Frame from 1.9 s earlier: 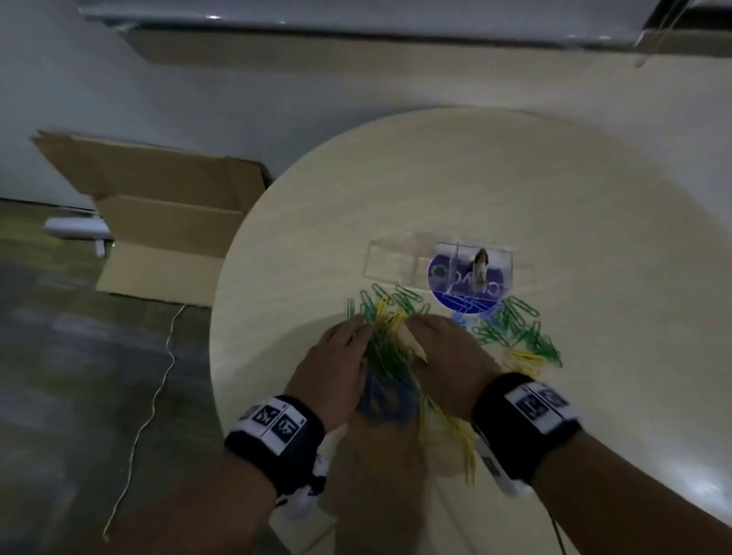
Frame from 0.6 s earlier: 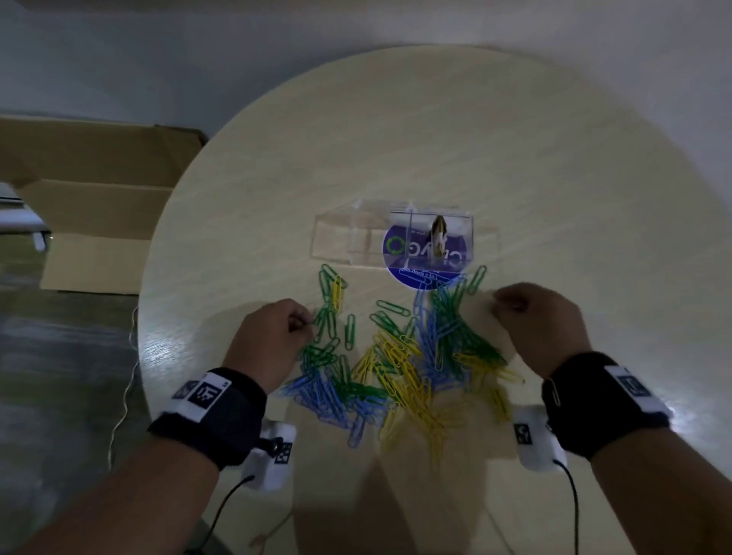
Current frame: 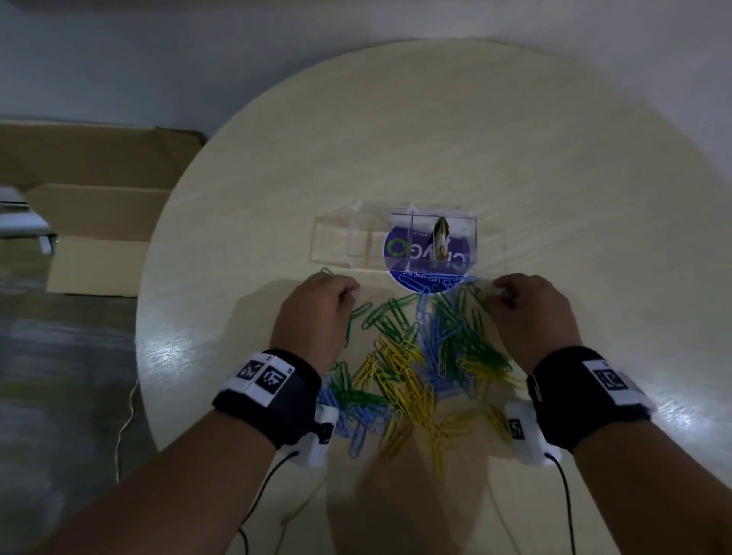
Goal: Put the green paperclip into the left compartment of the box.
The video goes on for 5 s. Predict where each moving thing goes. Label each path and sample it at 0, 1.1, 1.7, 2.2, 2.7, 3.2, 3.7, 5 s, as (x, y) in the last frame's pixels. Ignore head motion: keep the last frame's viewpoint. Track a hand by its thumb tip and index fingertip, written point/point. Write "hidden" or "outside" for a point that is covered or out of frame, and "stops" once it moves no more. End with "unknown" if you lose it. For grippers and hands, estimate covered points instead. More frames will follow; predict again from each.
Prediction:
pile of mixed colored paperclips: (409, 368) (409, 368) (409, 368) (385, 377) (391, 393) (391, 393) (391, 393) (365, 396)
bunch of green paperclips: (355, 309) (375, 314) (367, 209) (373, 243) (373, 243) (373, 243) (373, 243) hidden
bunch of green paperclips: (480, 293) (488, 318) hidden hidden hidden hidden hidden hidden
bunch of green paperclips: hidden hidden hidden (485, 321) (486, 321) (480, 308) (464, 318) hidden
left hand: (354, 290)/(355, 285) (344, 353)/(343, 344) (359, 219)/(359, 212) (355, 380)/(348, 333) (300, 304)/(304, 307) (314, 290)/(314, 293) (323, 295)/(322, 293) (335, 459)/(336, 400)
right hand: (487, 298)/(494, 288) (497, 331)/(505, 331) (409, 226)/(411, 244) (397, 388)/(412, 327) (487, 339)/(494, 323) (483, 316)/(484, 311) (472, 325)/(474, 324) (359, 405)/(368, 342)

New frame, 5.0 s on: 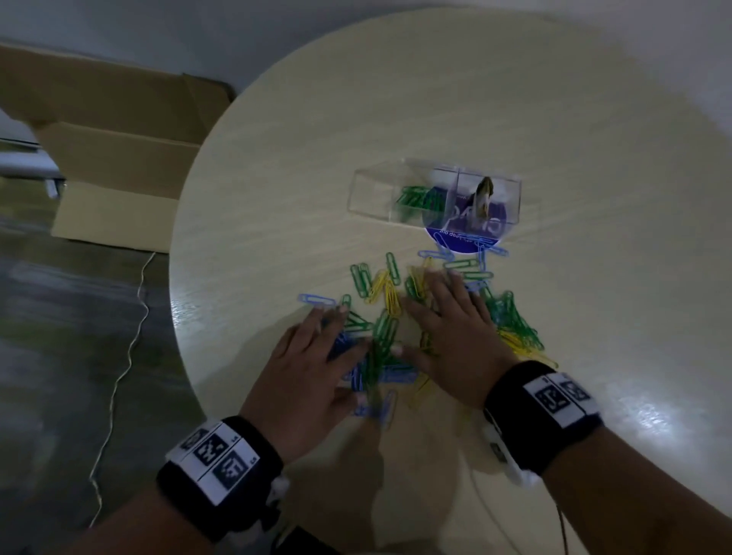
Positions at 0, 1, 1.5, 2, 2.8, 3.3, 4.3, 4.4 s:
pile of mixed colored paperclips: (406, 332) (418, 350) (418, 350) (418, 350) (418, 350) (418, 350) (408, 355) (401, 357)
bunch of green paperclips: (361, 279) (362, 267) (367, 266) (366, 260) (370, 259) (363, 271) hidden hidden
bunch of green paperclips: hidden (465, 265) (475, 278) (444, 283) (412, 284) (415, 275) hidden hidden
left hand: (365, 395)/(368, 342) (359, 270)/(353, 268) (360, 266)/(360, 257) (352, 271)/(367, 254) (355, 265)/(366, 255) (340, 284)/(343, 275) (336, 388)/(356, 344) (337, 393)/(361, 353)
right hand: (395, 345)/(403, 290) (476, 268)/(468, 264) (483, 282)/(480, 281) (454, 292)/(447, 287) (412, 292)/(422, 285) (421, 284)/(418, 277) (390, 380)/(398, 322) (391, 357)/(398, 313)

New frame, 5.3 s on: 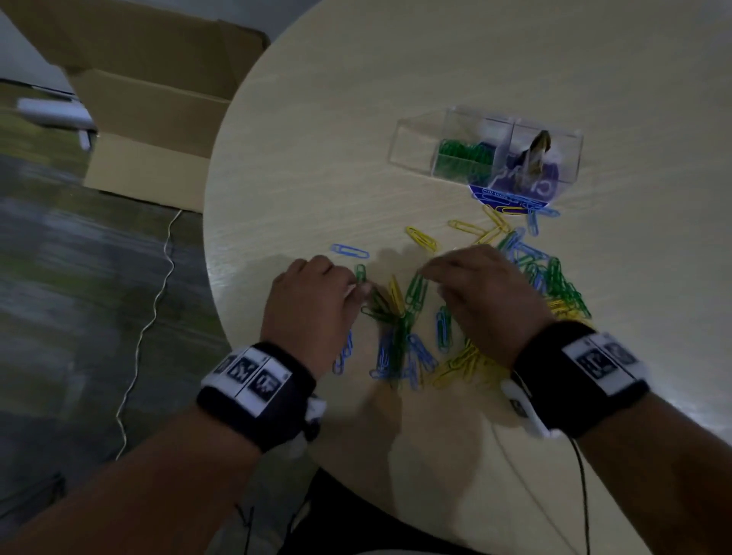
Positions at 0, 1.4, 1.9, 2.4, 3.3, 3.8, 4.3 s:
pile of mixed colored paperclips: (457, 315) (485, 324) (485, 324) (507, 324) (533, 316) (559, 316) (567, 295)
bunch of green paperclips: (360, 276) (382, 274) hidden hidden hidden hidden hidden
bunch of green paperclips: (416, 291) (448, 271) hidden hidden hidden hidden hidden
left hand: (362, 288)/(347, 293) (356, 305)/(350, 299) (455, 119)/(449, 144) (409, 407)/(430, 364) (371, 315)/(386, 298) (403, 378)/(417, 343) (420, 372)/(440, 339)
right hand: (450, 288)/(426, 272) (460, 276)/(449, 273) (503, 129)/(506, 136) (455, 438)/(451, 363) (508, 346)/(512, 313) (510, 355)/(510, 315) (540, 329)/(535, 300)

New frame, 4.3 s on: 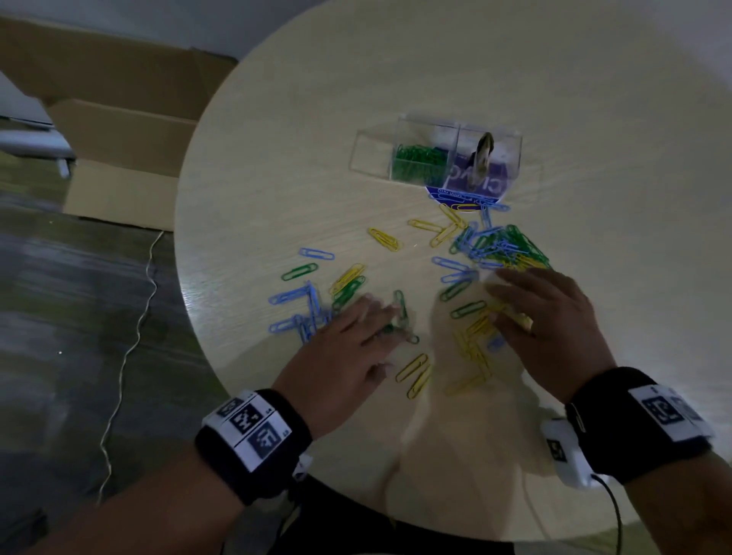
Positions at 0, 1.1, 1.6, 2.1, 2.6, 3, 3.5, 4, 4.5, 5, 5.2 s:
bunch of green paperclips: hidden (390, 291) (400, 304) (396, 168) hidden hidden hidden hidden hidden hidden hidden
bunch of green paperclips: (468, 309) (439, 297) (447, 296) (465, 199) hidden hidden hidden hidden hidden hidden hidden
bunch of green paperclips: (300, 271) (300, 271) (300, 271) (300, 271) (300, 271) (300, 271) (300, 271) (287, 264) (315, 277) (345, 291) (339, 283)
bunch of green paperclips: hidden hidden hidden hidden hidden hidden (402, 264) (426, 270) (423, 285) (400, 291) (420, 284)
left hand: (386, 363)/(403, 331) (377, 295)/(387, 282) (370, 308)/(381, 298) (398, 175)/(395, 169) (399, 151)/(400, 144) (328, 382)/(349, 337) (304, 337)/(329, 309) (283, 267)/(283, 264) (310, 318)/(342, 295) (352, 293)/(353, 289) (350, 282)/(343, 283)
right hand: (494, 315)/(490, 288) (457, 306)/(455, 304) (464, 301)/(459, 300) (471, 223)/(466, 216) (465, 186)/(459, 177) (391, 404)/(401, 341) (413, 301)/(404, 272) (415, 280)/(422, 257) (435, 299)/(422, 282) (411, 299)/(414, 291) (431, 297)/(434, 293)

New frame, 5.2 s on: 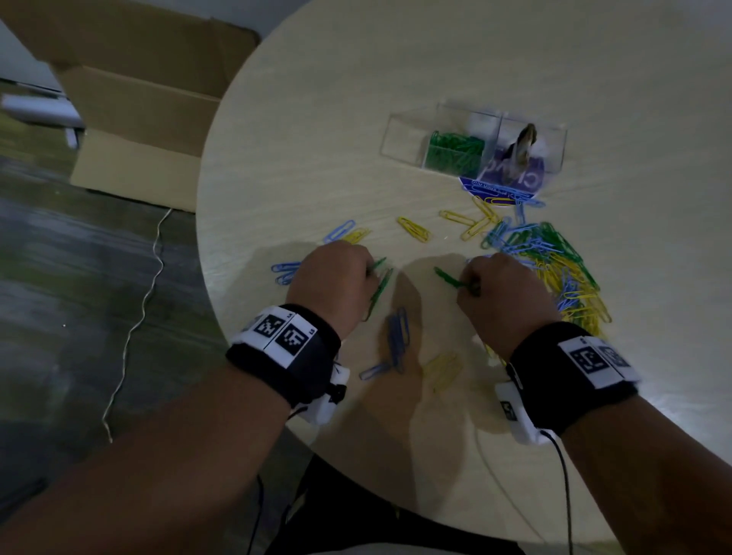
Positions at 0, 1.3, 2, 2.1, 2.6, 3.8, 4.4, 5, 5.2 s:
pile of mixed colored paperclips: (549, 269) (549, 269) (526, 267) (523, 271) (498, 303) (476, 347) stops
bunch of green paperclips: hidden hidden hidden hidden hidden (438, 246) (442, 245) (501, 237) (484, 238)
bunch of green paperclips: hidden hidden hidden hidden hidden (536, 243) (560, 289) (549, 248) (555, 250)
left hand: (378, 272)/(370, 272) (462, 99)/(459, 91) (447, 306)/(449, 284) (440, 287)/(447, 274) (457, 318)/(469, 290) (424, 251)/(425, 253) (425, 257)/(443, 241) (489, 243)/(482, 239) (472, 248)/(462, 246)
right hand: (461, 292)/(463, 288) (515, 118)/(512, 108) (490, 381)/(489, 323) (506, 362)/(497, 321) (494, 361)/(494, 307) (544, 244)/(536, 235) (570, 300)/(561, 285) (555, 264)/(556, 256) (560, 263)/(565, 254)

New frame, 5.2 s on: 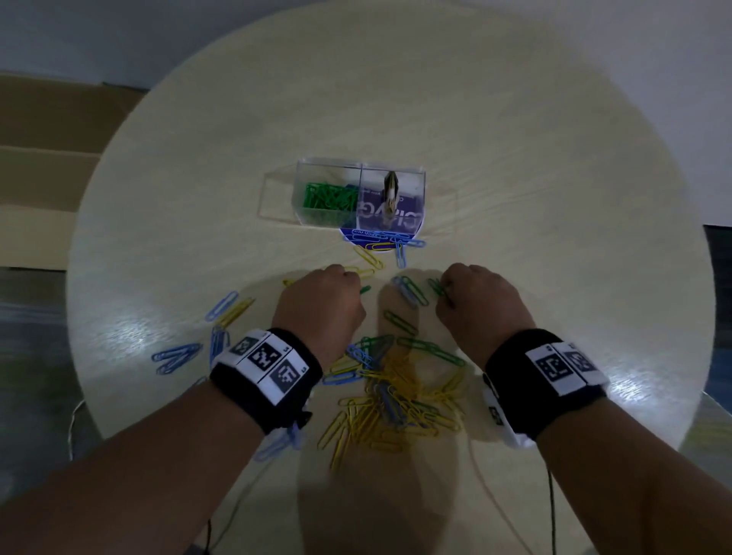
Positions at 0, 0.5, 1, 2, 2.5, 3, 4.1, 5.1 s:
bunch of green paperclips: (365, 289) (307, 187) hidden hidden hidden hidden hidden hidden
bunch of green paperclips: (438, 288) (403, 208) hidden hidden hidden hidden hidden hidden
bunch of green paperclips: hidden hidden hidden (361, 351) (361, 356) (347, 339) (389, 320) hidden
bunch of green paperclips: hidden hidden hidden (441, 310) (425, 323) (459, 313) (436, 307) hidden
left hand: (355, 302)/(345, 301) (301, 189)/(304, 199) (320, 305)/(346, 293) (330, 408)/(333, 406) (348, 349)/(360, 346) (333, 334)/(333, 332) (382, 325)/(372, 319) (298, 195)/(298, 182)
right hand: (443, 302)/(449, 291) (407, 220)/(406, 215) (432, 283)/(421, 274) (451, 347)/(441, 316) (447, 333)/(443, 325) (469, 305)/(462, 294) (449, 313)/(442, 306) (393, 207)/(397, 203)

